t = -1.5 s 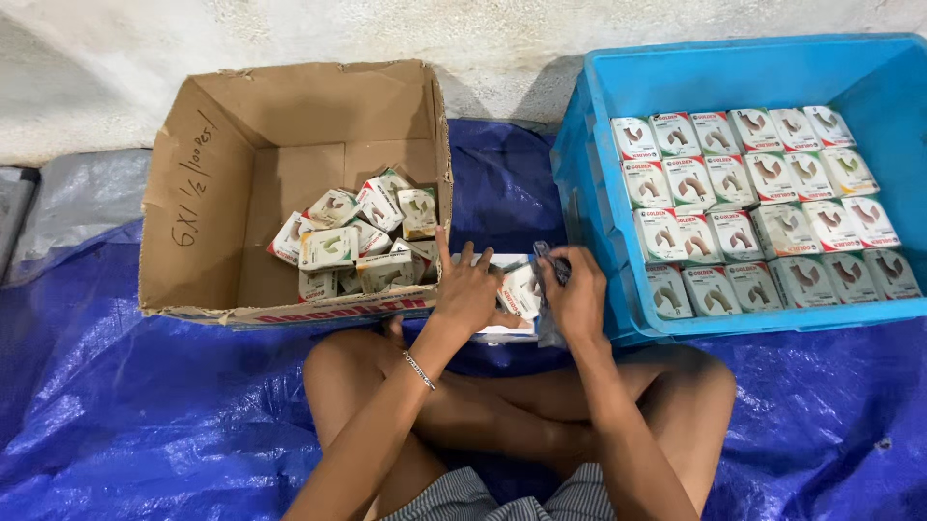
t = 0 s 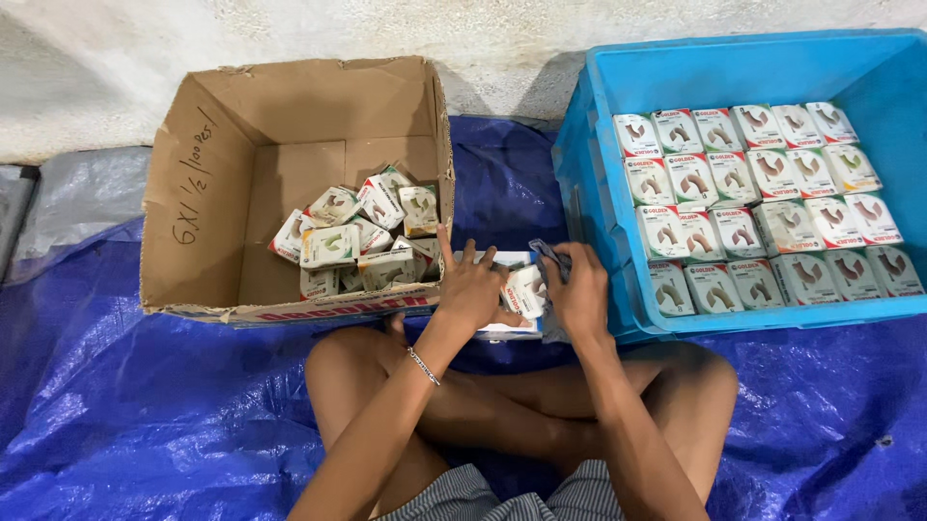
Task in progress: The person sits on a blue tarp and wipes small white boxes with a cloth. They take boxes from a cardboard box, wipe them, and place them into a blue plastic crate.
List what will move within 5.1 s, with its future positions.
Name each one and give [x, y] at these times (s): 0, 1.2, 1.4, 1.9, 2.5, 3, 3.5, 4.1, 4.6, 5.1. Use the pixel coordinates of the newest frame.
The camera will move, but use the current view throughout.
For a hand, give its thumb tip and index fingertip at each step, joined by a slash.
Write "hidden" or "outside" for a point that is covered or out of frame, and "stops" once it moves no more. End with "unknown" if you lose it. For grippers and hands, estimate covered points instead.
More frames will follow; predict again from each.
blue-grey patterned cloth: [552, 297] [546, 336] [553, 313] [553, 302] [553, 350] [548, 333] [546, 321] [550, 323] [553, 333] [552, 340]
dark pen-like tool: [558, 262] [577, 304] [565, 268] [551, 255] [562, 304] [558, 286] [558, 273] [558, 274] [561, 283] [562, 293]
left hand: [524, 319]/[504, 273] [531, 322]/[497, 282] [522, 323]/[496, 300] [524, 316]/[503, 269] [525, 315]/[499, 279] stops
right hand: [550, 258]/[558, 246] [564, 295]/[585, 282] [551, 266]/[571, 251] [536, 255]/[551, 245] [546, 297]/[558, 294] [540, 278]/[551, 277] [541, 267]/[555, 265] [543, 269]/[556, 267] [542, 278]/[556, 275] [540, 287]/[554, 285]

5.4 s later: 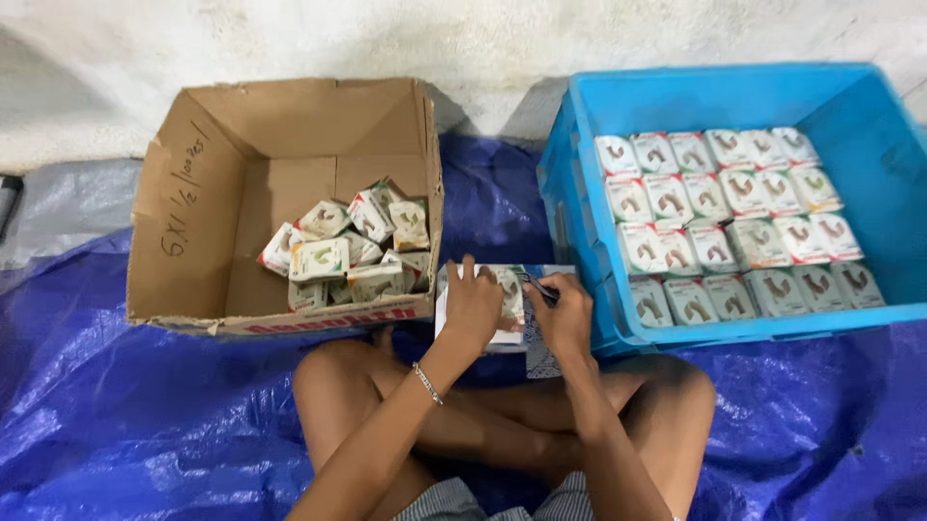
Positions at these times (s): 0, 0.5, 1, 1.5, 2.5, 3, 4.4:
blue-grey patterned cloth: [537, 339] [540, 349] [540, 361] [540, 352] [538, 327] [546, 370] [539, 361]
dark pen-like tool: [545, 289] [547, 300] [550, 314] [549, 306] [542, 282] [558, 325] [550, 317]
left hand: [516, 327]/[489, 294] [517, 326]/[489, 292] [513, 328]/[488, 295] [515, 324]/[489, 296] [515, 325]/[488, 293] [515, 327]/[484, 308] [498, 325]/[484, 282]
right hand: [527, 285]/[540, 283] [529, 295]/[540, 295] [533, 306]/[542, 308] [527, 299]/[540, 301] [524, 275]/[532, 275] [539, 313]/[551, 317] [529, 311]/[540, 310]

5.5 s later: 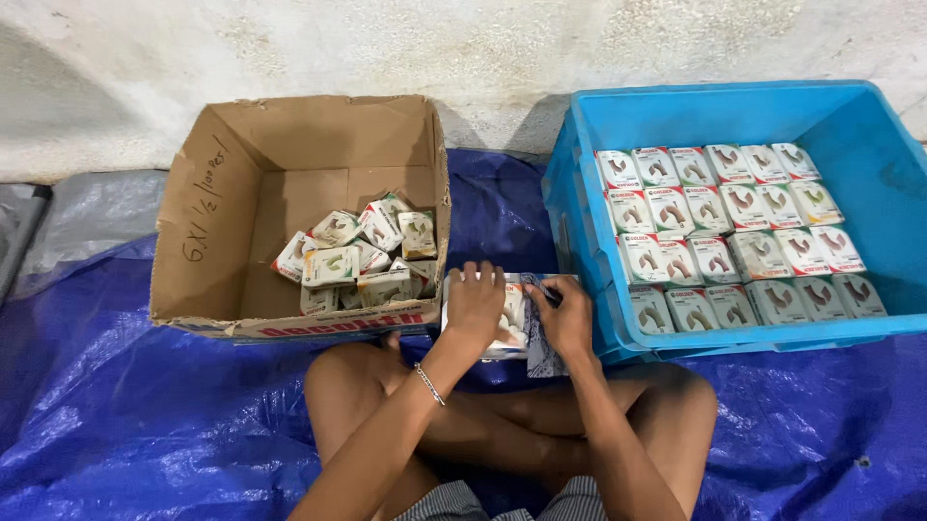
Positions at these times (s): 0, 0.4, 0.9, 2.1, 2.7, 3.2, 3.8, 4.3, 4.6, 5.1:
small white printed box: [508, 313] [505, 311] [506, 307] [538, 282] [653, 253] [727, 241] [705, 256] [698, 250] [696, 253] [679, 250]
blue-grey patterned cloth: [539, 336] [530, 359] [530, 359] [520, 314] stops
dark pen-like tool: [549, 292] [546, 318] [549, 335] hidden hidden hidden hidden hidden hidden hidden
left hand: [507, 335]/[497, 270] [502, 344]/[497, 290] [498, 344]/[497, 288] [525, 321]/[519, 253] [633, 293]/[620, 233] [712, 275]/[715, 205] [689, 269]/[683, 250] [680, 267]/[681, 249] [684, 263]/[677, 255] [650, 252]/[643, 252]
right hand: [528, 285]/[539, 286] [526, 303]/[537, 307] [531, 324]/[542, 328] [563, 280]/[547, 236] [674, 307]/[657, 210] [738, 277]/[721, 203] [723, 277]/[695, 238] [710, 252]/[697, 252] [704, 273]/[697, 253] [663, 253]/[661, 252]

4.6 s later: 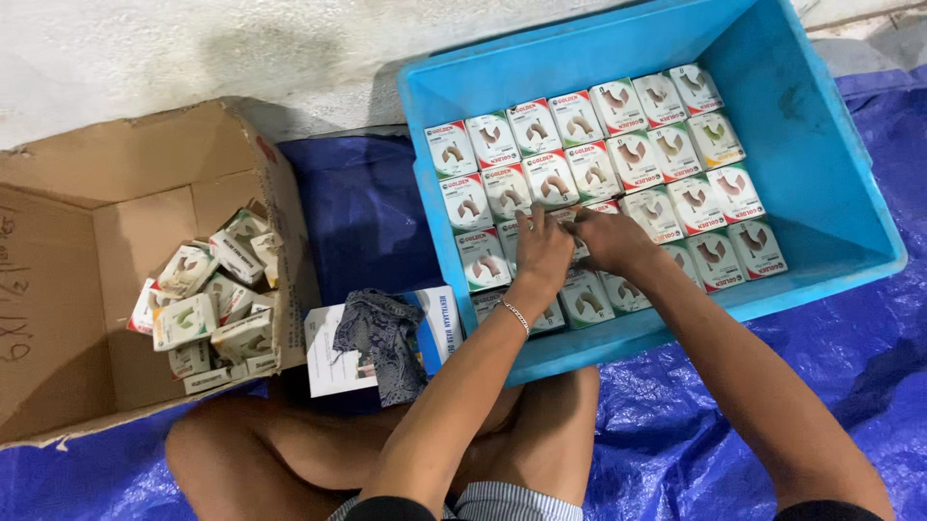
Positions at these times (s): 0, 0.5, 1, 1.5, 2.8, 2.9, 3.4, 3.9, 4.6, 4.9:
small white printed box: [568, 243] [545, 258] stops
small white box with green picture: [185, 321] [185, 321] [185, 321] [185, 321] [203, 321] [213, 329] [336, 346] [369, 339] [352, 351] [354, 355]
left hand: [557, 256]/[551, 245] [512, 258]/[505, 258] [327, 277]/[320, 282] [197, 314]/[199, 308] [207, 354]/[182, 300] [221, 363]/[200, 301] [339, 377]/[327, 323] [361, 375]/[351, 323] [357, 369]/[343, 320] [339, 386]/[356, 328]
right hand: [580, 262]/[573, 238] [505, 280]/[508, 275] [324, 309]/[332, 289] [200, 336]/[195, 321] [205, 356]/[169, 300] [215, 370]/[176, 303] [320, 366]/[324, 312] [374, 333]/[372, 320] [346, 357]/[349, 347] [363, 391]/[363, 315]

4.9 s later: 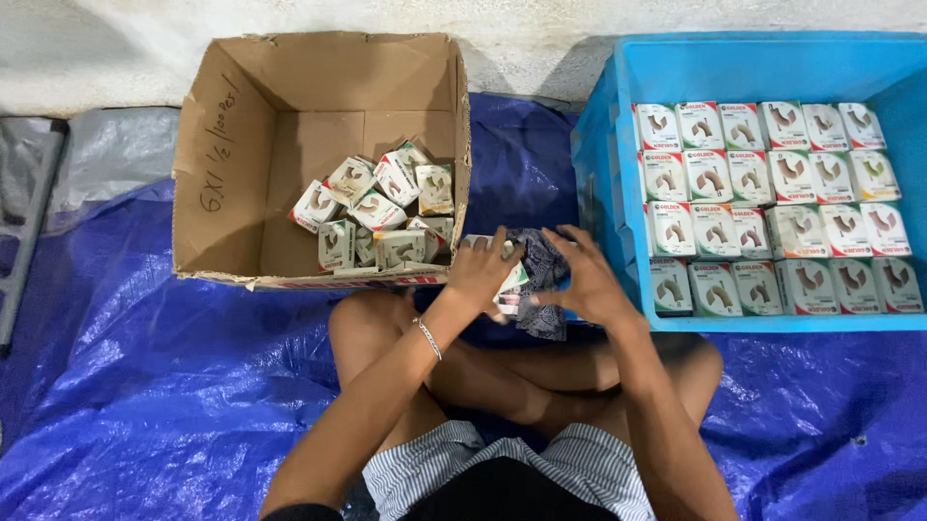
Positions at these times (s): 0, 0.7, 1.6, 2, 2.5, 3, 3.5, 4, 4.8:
blue-grey patterned cloth: [542, 282] [547, 277] [545, 282] [536, 260] [537, 281] [538, 299] [516, 295] [510, 276] [536, 292]
dark pen-like tool: hidden hidden hidden hidden [541, 281] [540, 294] [523, 293] [516, 282] [547, 284]
left hand: [490, 296]/[523, 247] [498, 278]/[503, 242] [491, 299]/[499, 241] [503, 310]/[498, 238] [507, 308]/[501, 244] [503, 307]/[502, 247] [503, 304]/[499, 245] [499, 296]/[500, 245] [504, 308]/[501, 245]
right hand: [529, 296]/[545, 230] [563, 264]/[568, 249] [540, 292]/[535, 270] [534, 250]/[531, 236] [523, 291]/[528, 274] [523, 300]/[528, 286] [507, 302]/[513, 291] [499, 284]/[504, 275] [529, 285]/[537, 273]

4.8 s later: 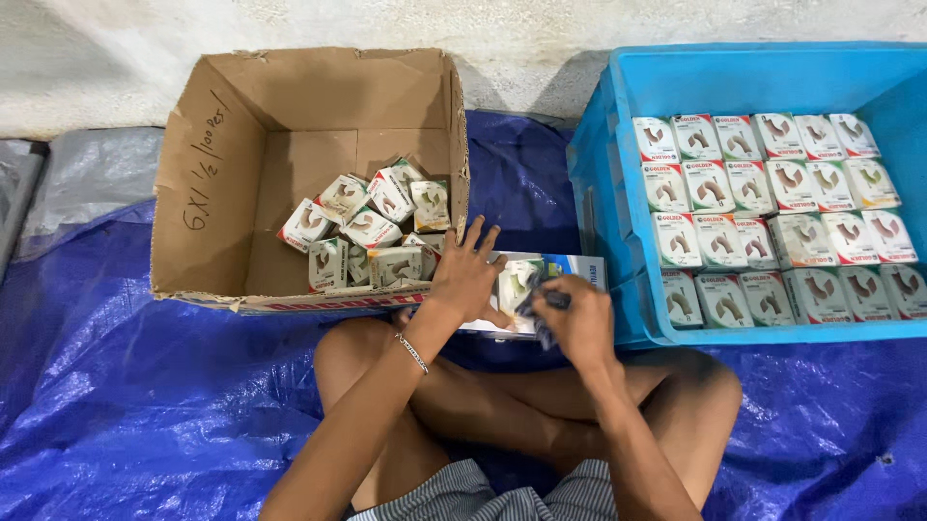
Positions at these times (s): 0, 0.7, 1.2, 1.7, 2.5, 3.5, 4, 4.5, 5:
blue-grey patterned cloth: [542, 307] [542, 285] [541, 307] [533, 319] [549, 290] [521, 304] [512, 291] [554, 279] [551, 331]
dark pen-like tool: [553, 298] [556, 276] [554, 298] [541, 311] [560, 283] [531, 312] [528, 289] [567, 267] [560, 311]
right hand: [534, 300]/[543, 286] [541, 273]/[548, 266] [538, 296]/[548, 287] [523, 316]/[532, 305] [542, 278]/[553, 274] [508, 315]/[517, 300] [507, 284]/[515, 277] [556, 259]/[563, 245] [540, 301]/[555, 314]

